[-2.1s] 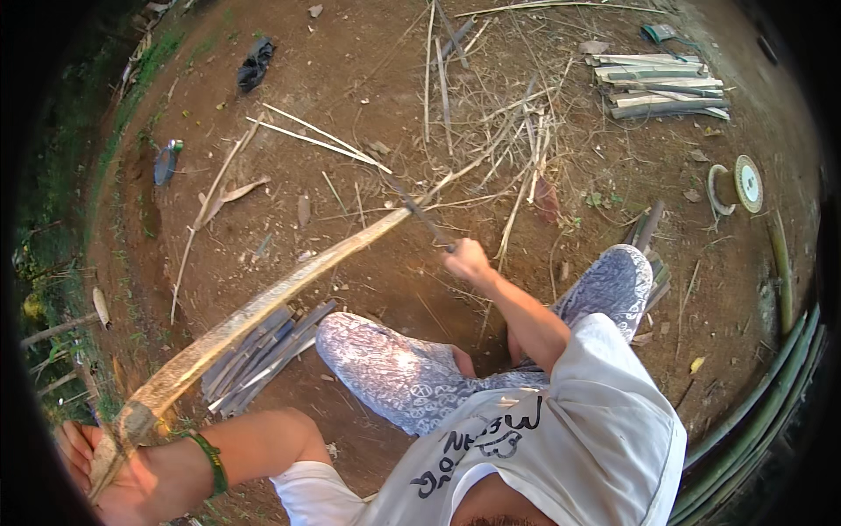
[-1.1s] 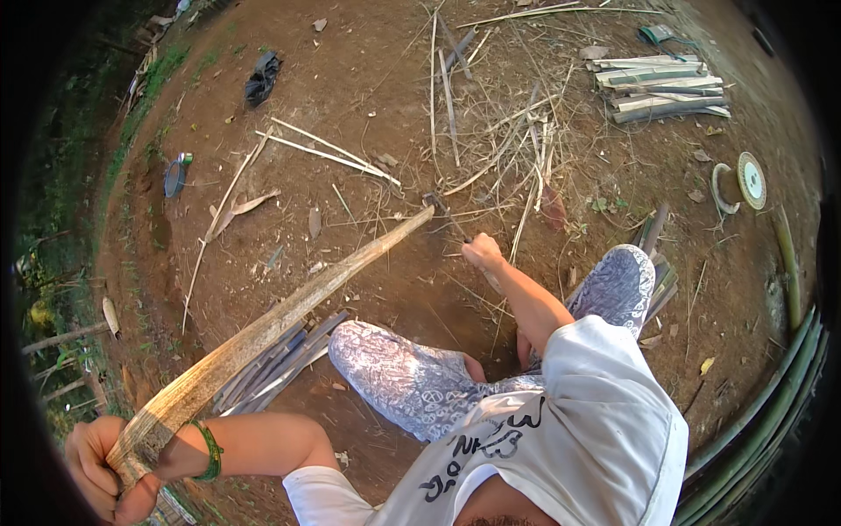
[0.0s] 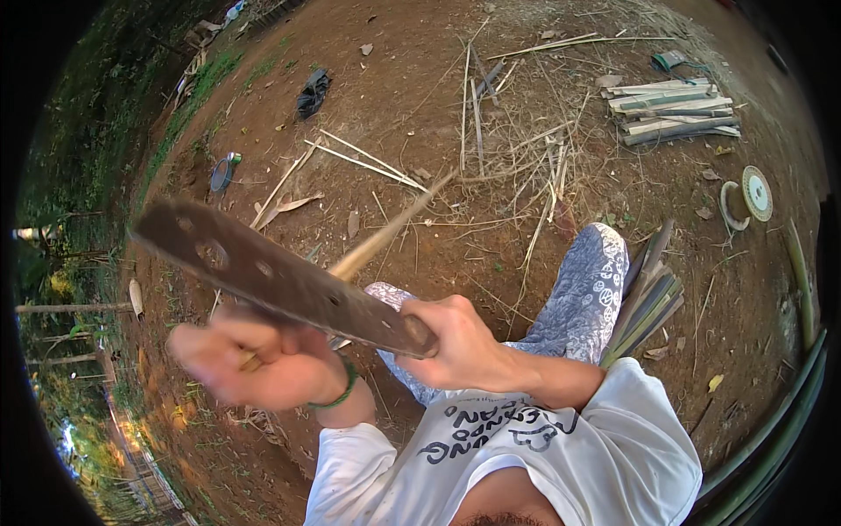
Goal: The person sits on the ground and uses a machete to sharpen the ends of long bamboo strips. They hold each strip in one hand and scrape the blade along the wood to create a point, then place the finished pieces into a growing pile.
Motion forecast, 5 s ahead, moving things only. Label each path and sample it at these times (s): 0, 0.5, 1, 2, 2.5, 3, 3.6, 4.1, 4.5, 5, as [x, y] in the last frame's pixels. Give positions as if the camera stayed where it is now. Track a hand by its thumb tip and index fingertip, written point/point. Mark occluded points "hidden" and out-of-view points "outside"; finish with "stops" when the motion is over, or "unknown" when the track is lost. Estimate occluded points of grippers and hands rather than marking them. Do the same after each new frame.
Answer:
machete with wooden handle: [335, 300] [390, 264] [428, 242] [403, 299] [412, 267] [444, 209] [432, 217] [419, 224] [425, 219] [427, 215]
long bamboo strip: [357, 256] [351, 268] [365, 257] [396, 252] [353, 252] [329, 248] [322, 238] [316, 235] stops
left hand: [169, 381]/[216, 367] [200, 389]/[241, 371] [207, 416]/[244, 389] [312, 468]/[312, 436] [232, 397]/[240, 391] [198, 353]/[209, 353] [181, 343]/[198, 346] [171, 327]/[191, 334] [161, 330]/[182, 337] [158, 321]/[178, 328]
right hand: [403, 345]/[411, 329] [437, 325]/[448, 319] [453, 282]/[459, 280] [455, 311]/[460, 299] [456, 290]/[463, 279] [449, 207]/[452, 222] [435, 218]/[438, 236] [428, 221]/[434, 242] [435, 224]/[439, 247] [433, 218]/[434, 237]

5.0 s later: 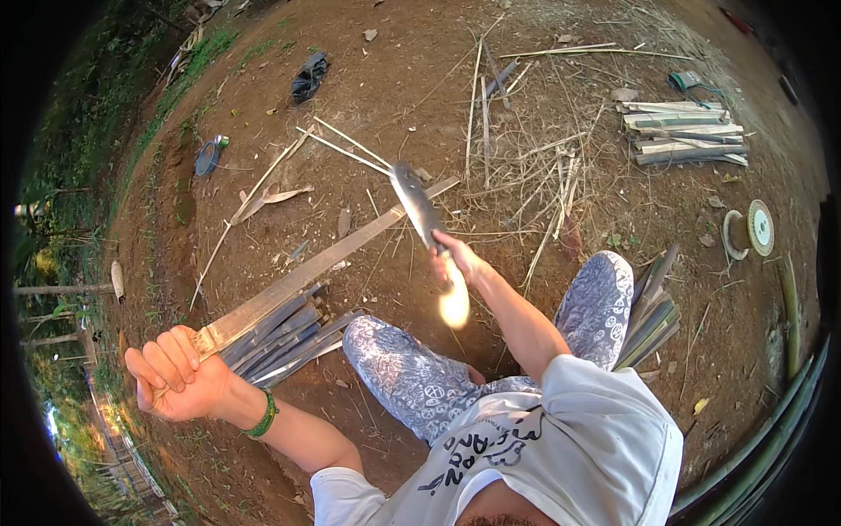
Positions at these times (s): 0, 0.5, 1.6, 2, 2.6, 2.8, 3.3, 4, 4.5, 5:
machete with wooden handle: [428, 230] [439, 232] [669, 61] [583, 138] [505, 281] [471, 281] [451, 296] [356, 387] [357, 388] [426, 315]
long bamboo strip: [309, 270] [290, 282] [521, 84] [412, 187] [351, 330] [369, 324] [329, 379] [315, 417] [335, 432] [354, 397]
left hand: [136, 381]/[158, 384] [141, 375]/[161, 374] [367, 251]/[400, 241] [208, 306]/[234, 306] [244, 350]/[291, 342] [275, 348]/[321, 332] [222, 483]/[233, 405] [248, 500]/[257, 442] [272, 524]/[278, 447] outside/[267, 449]
right hand: [435, 233]/[435, 254] [432, 245]/[437, 250] [594, 17]/[568, 18] [580, 103]/[556, 108] [500, 306]/[511, 292] [475, 323]/[488, 296] [461, 363]/[468, 334] [436, 430]/[432, 387] [449, 415]/[442, 382] [473, 363]/[476, 336]

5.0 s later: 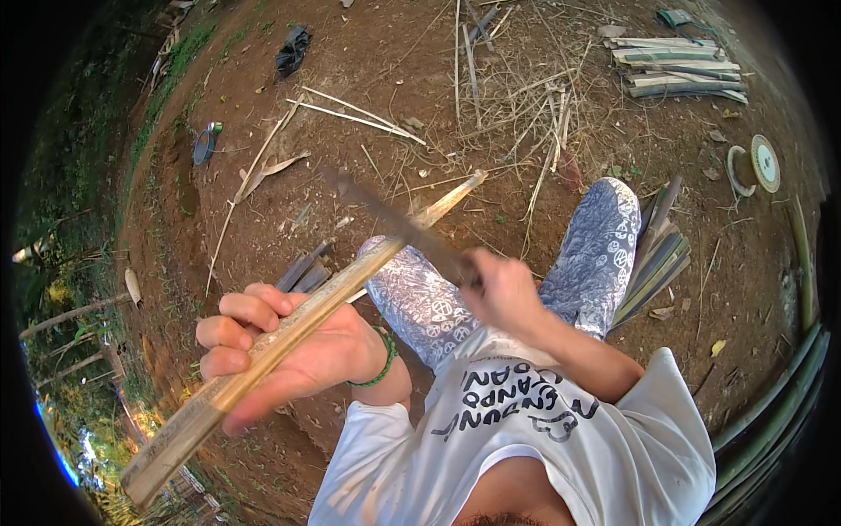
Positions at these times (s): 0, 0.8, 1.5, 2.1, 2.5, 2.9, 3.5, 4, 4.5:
machete with wooden handle: [420, 241] [469, 219] [483, 208] [504, 193] [450, 224] [466, 222] [451, 226] [507, 203] [518, 194]
long bamboo strip: [328, 296] [360, 265] [375, 241] [364, 231] [383, 230] [379, 227] [371, 236] [379, 232] [381, 222]
left hand: [237, 446]/[243, 357] [220, 449]/[228, 369] [209, 429]/[219, 351] [190, 407]/[221, 333] [206, 393]/[230, 346] [206, 380]/[230, 347] [203, 387]/[232, 350] [210, 375]/[238, 345] [202, 361]/[236, 336]
right hand: [472, 287]/[473, 259] [490, 249]/[496, 241] [502, 220]/[501, 212] [516, 216]/[524, 213] [481, 241]/[488, 236] [492, 240]/[498, 234] [496, 243]/[499, 235] [517, 217]/[521, 211] [531, 214]/[537, 213]

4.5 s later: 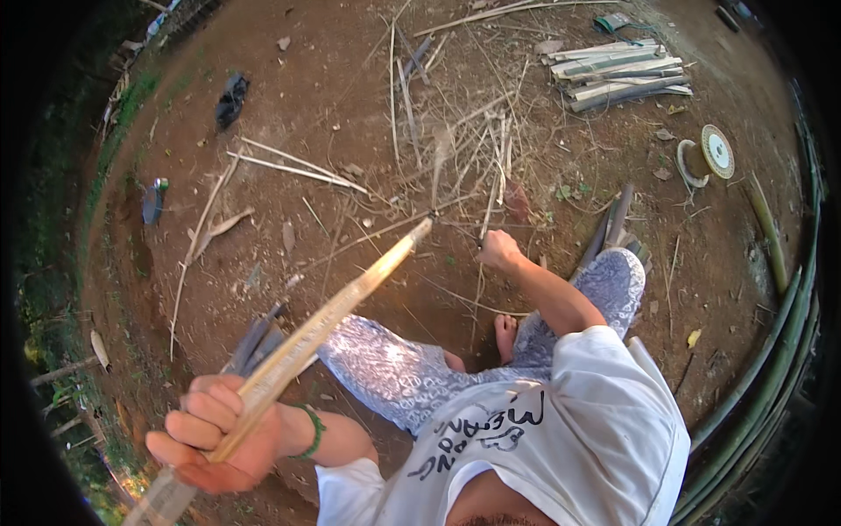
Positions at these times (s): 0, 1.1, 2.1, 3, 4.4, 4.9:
machete with wooden handle: [467, 234] [395, 285] [425, 248] [411, 263] [433, 246] [446, 246]
long bamboo strip: [322, 322] [297, 293] [323, 299] [309, 306] [284, 296] [290, 300]
left hand: [185, 489]/[207, 458] [130, 464]/[146, 390] [177, 504]/[191, 452] [163, 483]/[188, 442] [118, 423]/[152, 391] [122, 421]/[165, 392]
right hand: [482, 253]/[488, 250] [389, 305]/[403, 297] [442, 288]/[445, 282] [444, 274]/[448, 267] [437, 272]/[444, 269] [446, 271]/[453, 272]

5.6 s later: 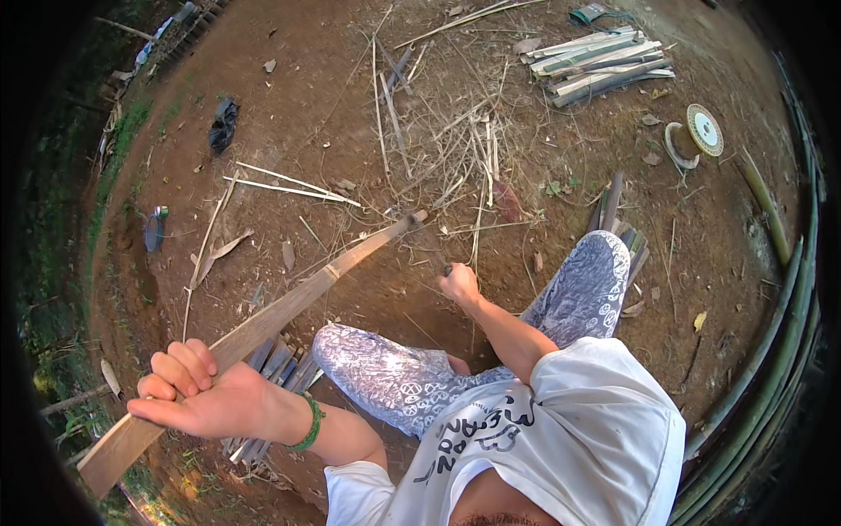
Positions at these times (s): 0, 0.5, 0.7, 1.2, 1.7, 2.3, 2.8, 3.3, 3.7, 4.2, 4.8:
machete with wooden handle: [436, 255] [427, 260] [424, 253] [423, 254] [450, 240] [433, 246] [434, 238] [470, 225] [448, 238] [460, 257] [460, 257]
long bamboo strip: [276, 316] [264, 307] [268, 293] [276, 308] [267, 281] [255, 257] [240, 227] [258, 167] [206, 219] [165, 393] [286, 425]
left hand: [129, 405]/[178, 401] [138, 445]/[161, 382] [133, 423]/[151, 358] [127, 426]/[154, 362] [100, 376]/[131, 322] [85, 327]/[122, 282] [79, 286]/[124, 230] [68, 218]/[125, 160] [94, 237]/[119, 208] [111, 494]/[111, 468] [271, 415]/[268, 402]
right hand: [441, 277]/[448, 275] [435, 282]/[441, 279] [427, 275]/[434, 273] [433, 279]/[440, 276] [453, 262]/[460, 265] [445, 265]/[447, 261] [442, 259]/[449, 257] [476, 250]/[478, 253] [448, 255]/[468, 230] [383, 225]/[377, 214] [377, 312]/[386, 294]

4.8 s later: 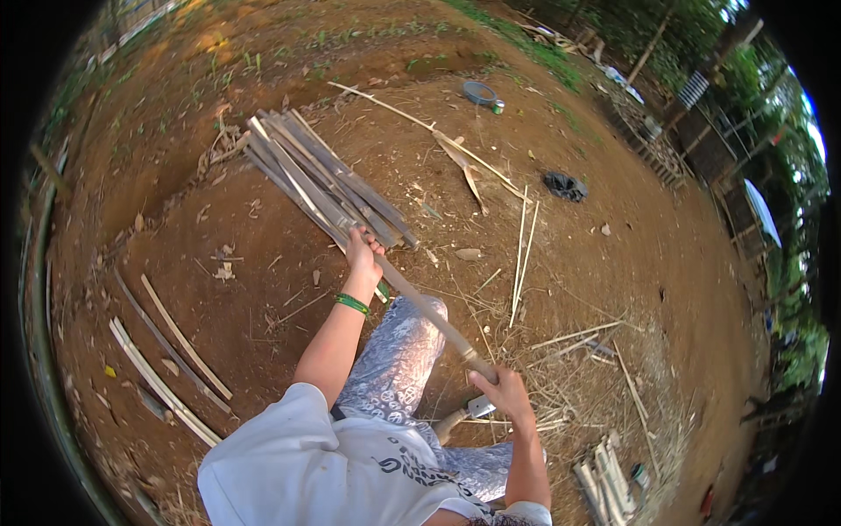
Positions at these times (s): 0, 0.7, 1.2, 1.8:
long bamboo strip: [392, 276] [346, 220] [307, 220] [319, 222]
short bamboo strip: [183, 341] [183, 341] [183, 341] [232, 299]
left hand: [351, 225]/[366, 226] [282, 338]/[270, 339] [227, 385]/[212, 393] [307, 355]/[313, 359]
right hand: [483, 372]/[491, 377] [380, 237]/[382, 237] [378, 299]/[388, 286] [340, 346]/[339, 347]

